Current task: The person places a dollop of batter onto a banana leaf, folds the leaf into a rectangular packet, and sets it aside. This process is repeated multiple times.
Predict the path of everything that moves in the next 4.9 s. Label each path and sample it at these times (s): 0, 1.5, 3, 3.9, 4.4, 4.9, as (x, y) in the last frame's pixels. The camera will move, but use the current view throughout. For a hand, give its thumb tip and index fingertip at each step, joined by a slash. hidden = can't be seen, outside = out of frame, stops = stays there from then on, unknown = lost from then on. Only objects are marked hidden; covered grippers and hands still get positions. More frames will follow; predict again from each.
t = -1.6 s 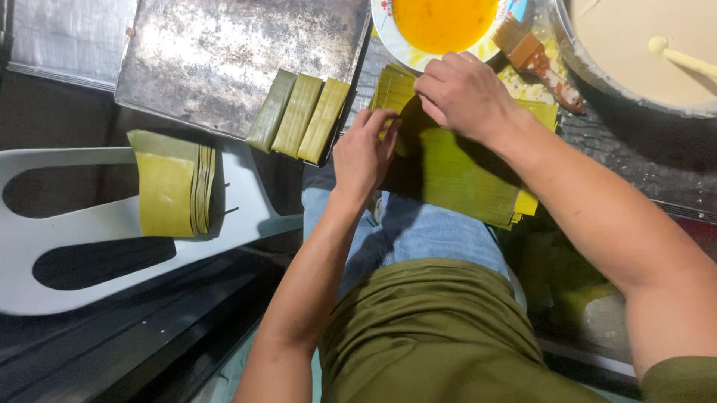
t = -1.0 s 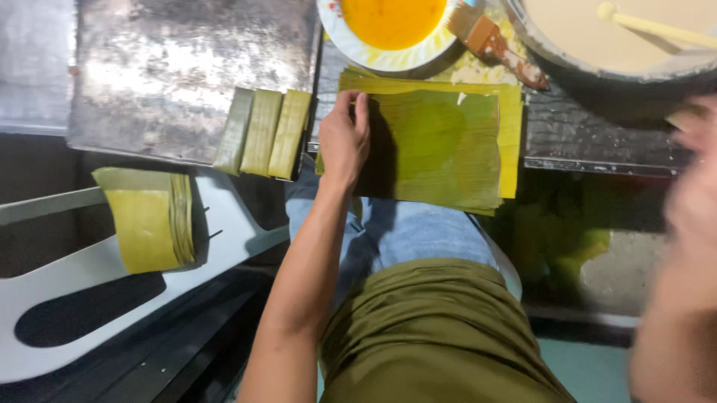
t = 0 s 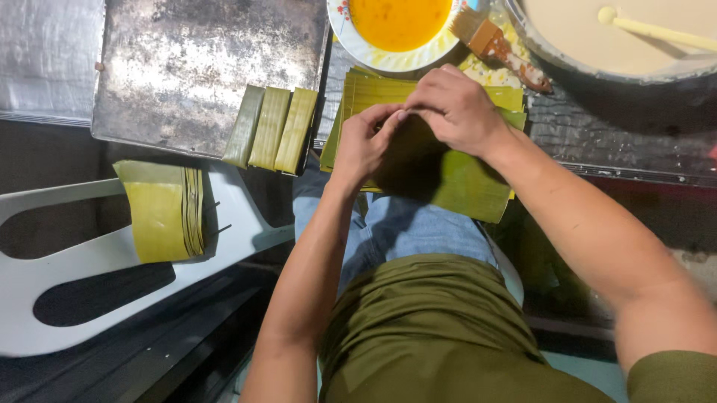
pale yellow plastic spoon: (661, 31) (680, 22) hidden hidden (699, 57) (699, 57)
dark green banana leaf: (443, 166) (460, 142) (446, 149) (438, 144) stops
left hand: (405, 112)/(405, 107) (398, 106)/(395, 100) (398, 119)/(398, 108) (399, 176)/(403, 153) (401, 138)/(388, 142) (468, 174)/(488, 143)
right hand: (417, 112)/(414, 105) (715, 45)/outside unknown

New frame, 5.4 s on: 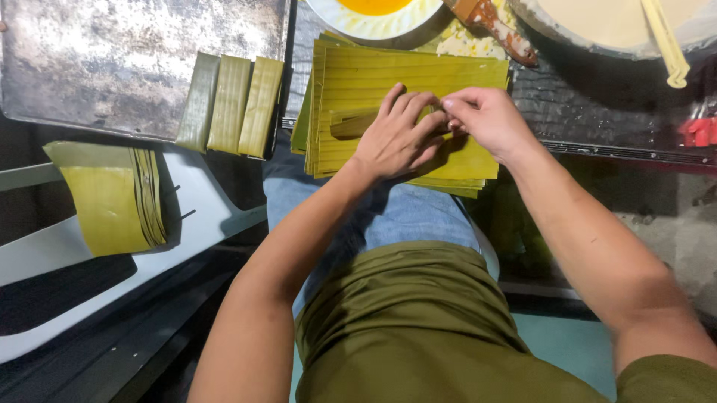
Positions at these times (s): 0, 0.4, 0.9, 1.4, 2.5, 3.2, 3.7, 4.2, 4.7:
wooden pastry brush: (488, 21) (488, 21) (488, 21) (488, 21) (488, 21) (440, 20) (448, 39) (372, 63) (434, 116)
dark green banana leaf: (398, 121) (406, 117) (397, 115) (414, 118) (167, 101) (161, 101) stops
yellow-green banana leaf: (406, 90) (406, 90) (406, 90) (406, 90) (406, 90) (406, 90) (339, 120) (358, 125) (375, 128)
left hand: (437, 147)/(440, 117) (400, 131)/(393, 98) (358, 100)/(346, 93) (370, 140)/(388, 109) (161, 134)/(144, 125) (315, 141)/(279, 109) (293, 119)/(288, 116) (310, 114)/(303, 114) (316, 116)/(309, 112)
right hand: (450, 106)/(443, 105) (433, 163)/(437, 110) (433, 162)/(437, 110) (431, 162)/(437, 110) (174, 74)/(169, 61) (442, 59)/(441, 20) (465, 71)/(464, 42) (409, 90)/(397, 74) (462, 131)/(448, 114)

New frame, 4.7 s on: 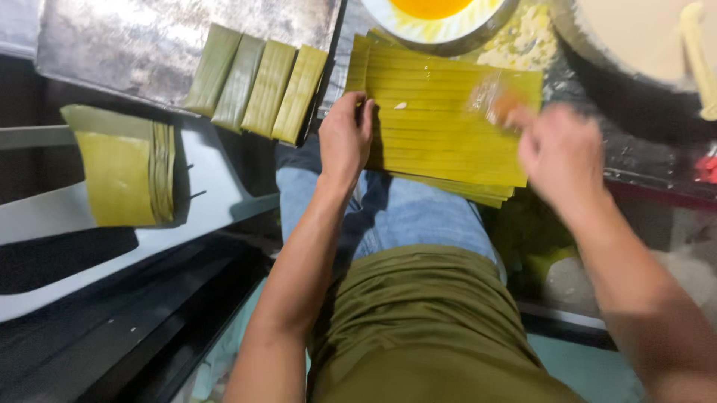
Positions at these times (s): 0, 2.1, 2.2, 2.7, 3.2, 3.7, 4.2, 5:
wooden pastry brush: (510, 112) (503, 33) stops
pale yellow plastic spoon: (700, 60) (688, 48) (664, 51) stops
yellow-green banana leaf: (448, 118) (447, 127) (451, 124) (444, 116) (444, 119) (452, 112) (429, 112) (420, 107)
left hand: (370, 102)/(362, 98) (398, 74)/(406, 63) (403, 75)/(414, 66) (389, 118)/(397, 106) (402, 155)/(406, 122) (405, 93)/(403, 85) (463, 146)/(482, 123) (400, 100)/(373, 90)
right hand: (516, 132)/(505, 115) (682, 100)/(672, 85) (546, 115)/(531, 94) (502, 122)/(500, 119) (480, 143)/(478, 133) (495, 116)/(515, 108) (493, 106)/(493, 105) (452, 152)/(463, 101)

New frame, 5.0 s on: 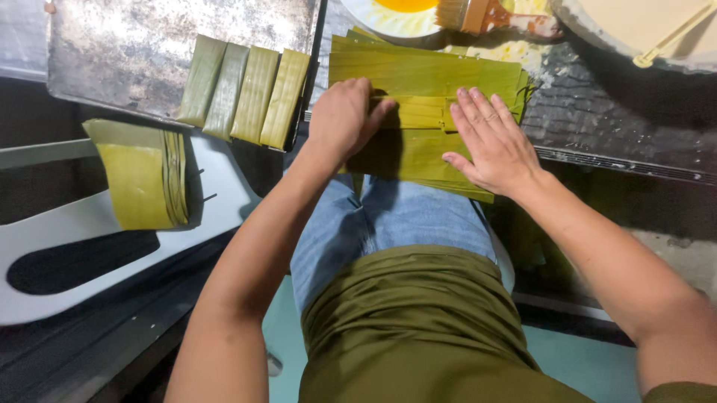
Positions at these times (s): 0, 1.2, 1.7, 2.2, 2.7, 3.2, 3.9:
wooden pastry brush: (495, 17) (495, 17) (495, 17) (495, 17) (468, 26) (438, 150) (458, 1)
yellow-green banana leaf: (417, 113) (406, 95) (156, 79) (162, 58) (160, 67) stops
light green banana leaf: (423, 140) (423, 140) (423, 140) (423, 140) (423, 140) (423, 140) (438, 125)
left hand: (390, 108)/(364, 99) (405, 111)/(399, 92) (174, 104)/(159, 86) (225, 95)/(206, 74) (339, 129)/(302, 89) (349, 131)/(320, 74) (356, 102)/(355, 83)
right hand: (447, 158)/(457, 106) (462, 103)/(457, 88) (196, 47)/(184, 33) (216, 54)/(186, 34) (484, 52)/(484, 30) (470, 137)/(456, 125) (574, 40)/(571, 34)

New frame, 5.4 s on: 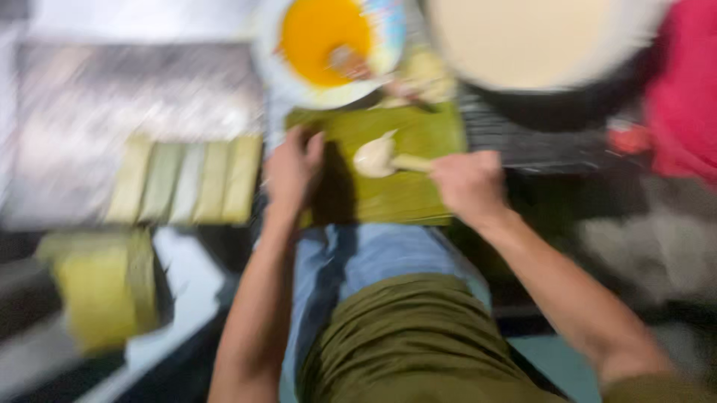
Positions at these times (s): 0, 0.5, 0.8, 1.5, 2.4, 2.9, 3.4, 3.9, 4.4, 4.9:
pale yellow plastic spoon: (412, 163) (533, 50) stops
light green banana leaf: (383, 166) (367, 174) (375, 154) (359, 158) (352, 149) (342, 151) (341, 148) (355, 145) (371, 148) (130, 149)
left hand: (317, 136)/(305, 132) (323, 139)/(322, 133) (310, 126)/(310, 123) (332, 206)/(326, 176) (385, 176)/(399, 148) (377, 153)/(368, 131) (307, 145)/(287, 148) (329, 173)/(337, 152) (344, 155)/(344, 155) (74, 189)/(63, 173)
right hand: (437, 170)/(436, 172) (514, 86)/(496, 68) (404, 113)/(391, 100) (398, 169)/(391, 159) (404, 128)/(412, 127) (396, 125)/(390, 108) (376, 181)/(368, 133) (374, 183)/(369, 136) (385, 163)/(360, 141) (126, 119)/(110, 107)

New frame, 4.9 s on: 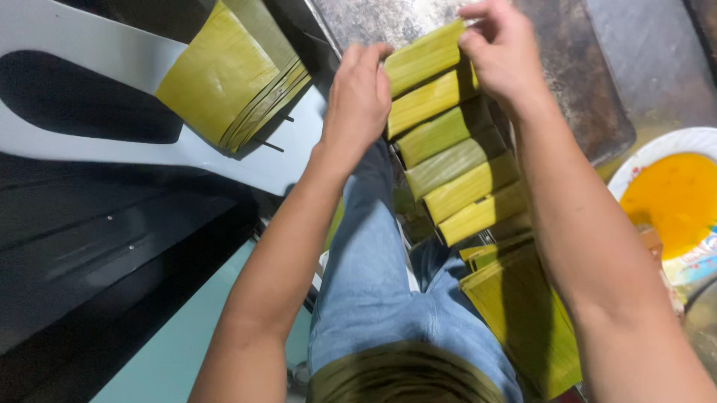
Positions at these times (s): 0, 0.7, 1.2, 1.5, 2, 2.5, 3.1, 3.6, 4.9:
wooden pastry brush: (653, 249) (651, 206) (655, 209) (674, 206) (681, 243) (608, 307) (680, 237) stops
light green banana leaf: (426, 58) (372, 49) stops
narrow torn banana leaf strip: (593, 225) (593, 225) (593, 225) (599, 258) (595, 338) hidden hidden hidden hidden
green banana leaf with brown edge: (521, 319) (521, 319) (521, 319) (521, 319) (521, 319) (521, 319) (583, 284) (582, 278) (566, 267)
left hand: (386, 66)/(393, 43) (534, 230)/(539, 187) (548, 212)/(558, 171) (572, 225)/(579, 211) outside/(610, 397) (526, 228)/(540, 202) (593, 304)/(611, 299) (575, 238)/(569, 226) (581, 216)/(587, 211)
right hand: (464, 39)/(467, 14) (646, 231)/(672, 208) (671, 247)/(683, 222) (686, 246)/(693, 230) (677, 285)/(690, 263) (617, 323)/(610, 305) outside outside outside

